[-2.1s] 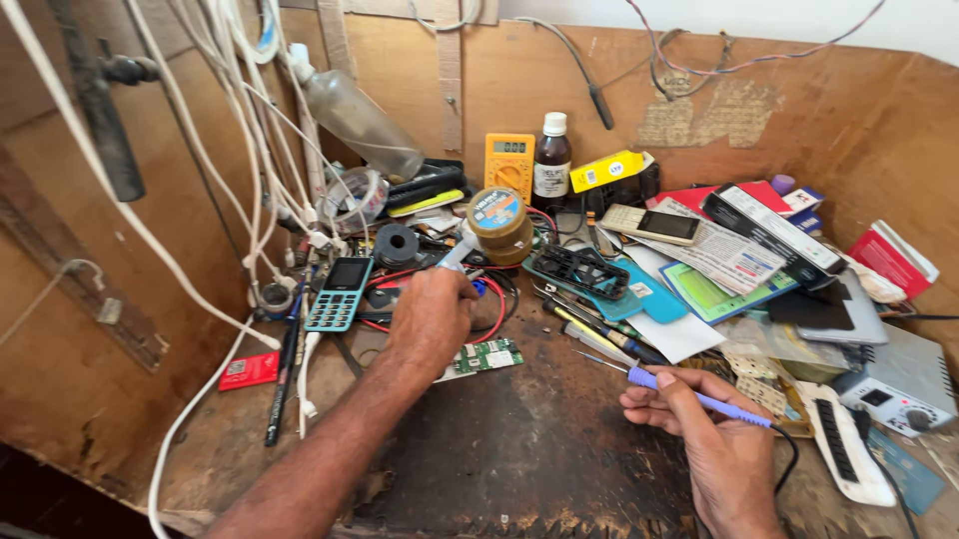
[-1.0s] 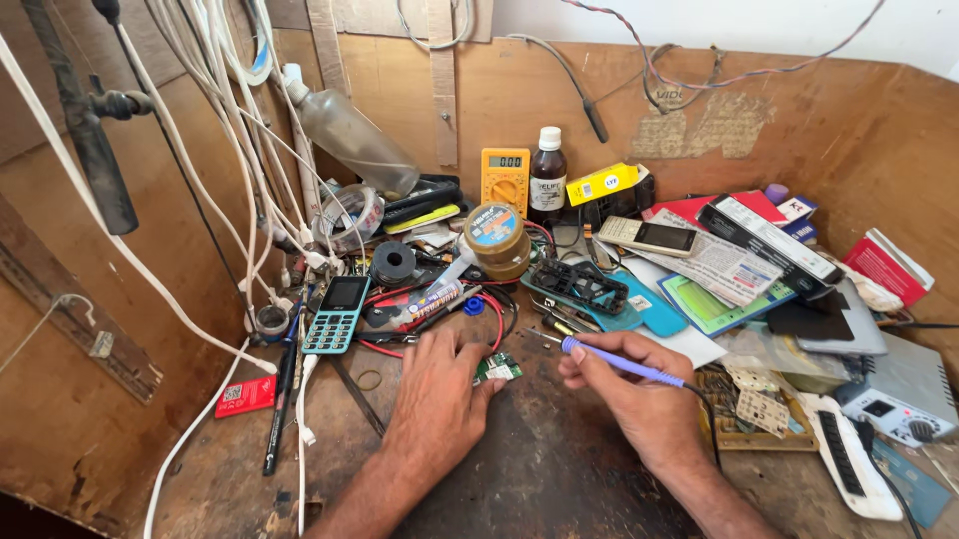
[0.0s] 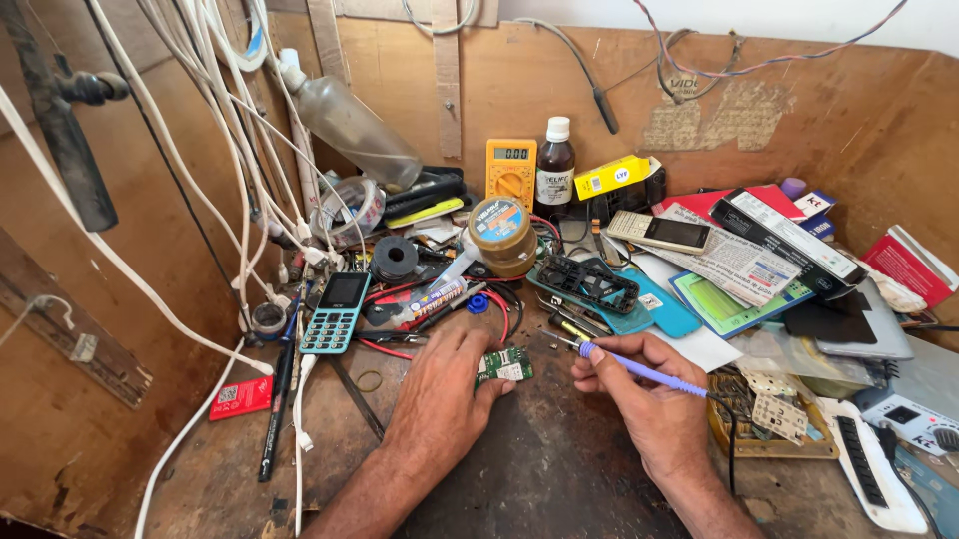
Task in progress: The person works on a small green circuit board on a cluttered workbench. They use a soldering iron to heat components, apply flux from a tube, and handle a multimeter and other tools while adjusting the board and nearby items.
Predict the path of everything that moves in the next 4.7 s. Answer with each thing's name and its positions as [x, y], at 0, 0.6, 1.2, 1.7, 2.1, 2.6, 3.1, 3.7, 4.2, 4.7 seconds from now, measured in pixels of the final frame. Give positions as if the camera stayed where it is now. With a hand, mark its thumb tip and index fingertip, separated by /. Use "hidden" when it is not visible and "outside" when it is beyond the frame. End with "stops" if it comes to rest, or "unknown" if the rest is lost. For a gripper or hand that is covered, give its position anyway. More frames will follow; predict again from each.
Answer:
purple soldering iron: [634, 367] [617, 384] [610, 384] [609, 385] stops
right hand: [600, 353]/[593, 348] [575, 374]/[576, 369] [571, 375]/[575, 366] [571, 376]/[574, 363] stops

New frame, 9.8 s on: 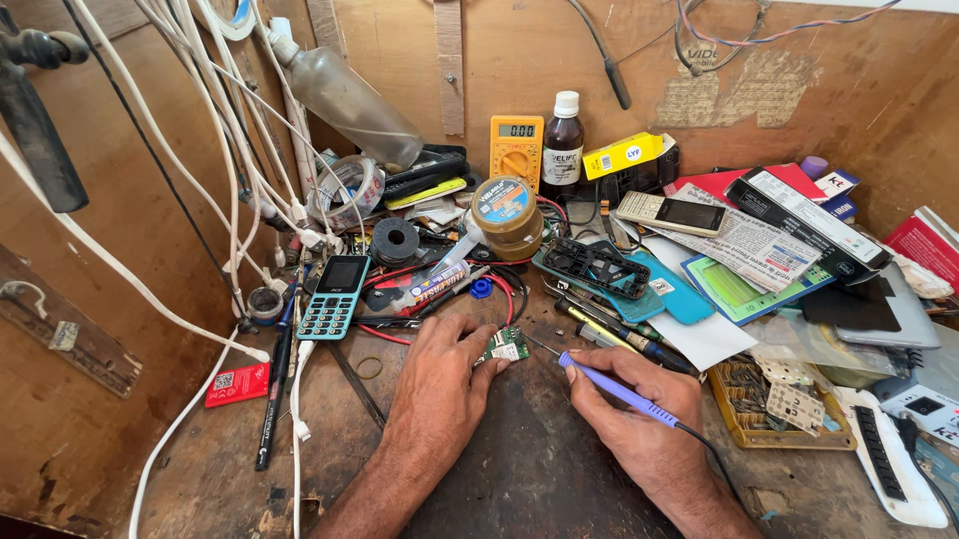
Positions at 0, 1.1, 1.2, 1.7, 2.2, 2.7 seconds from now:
purple soldering iron: [610, 386] [606, 386] [606, 387] [606, 386] [610, 385] [608, 357]
right hand: [570, 377]/[575, 356] [567, 378]/[573, 356] [566, 378]/[572, 356] [567, 378]/[573, 356] [571, 372]/[577, 353] [569, 346]/[570, 326]

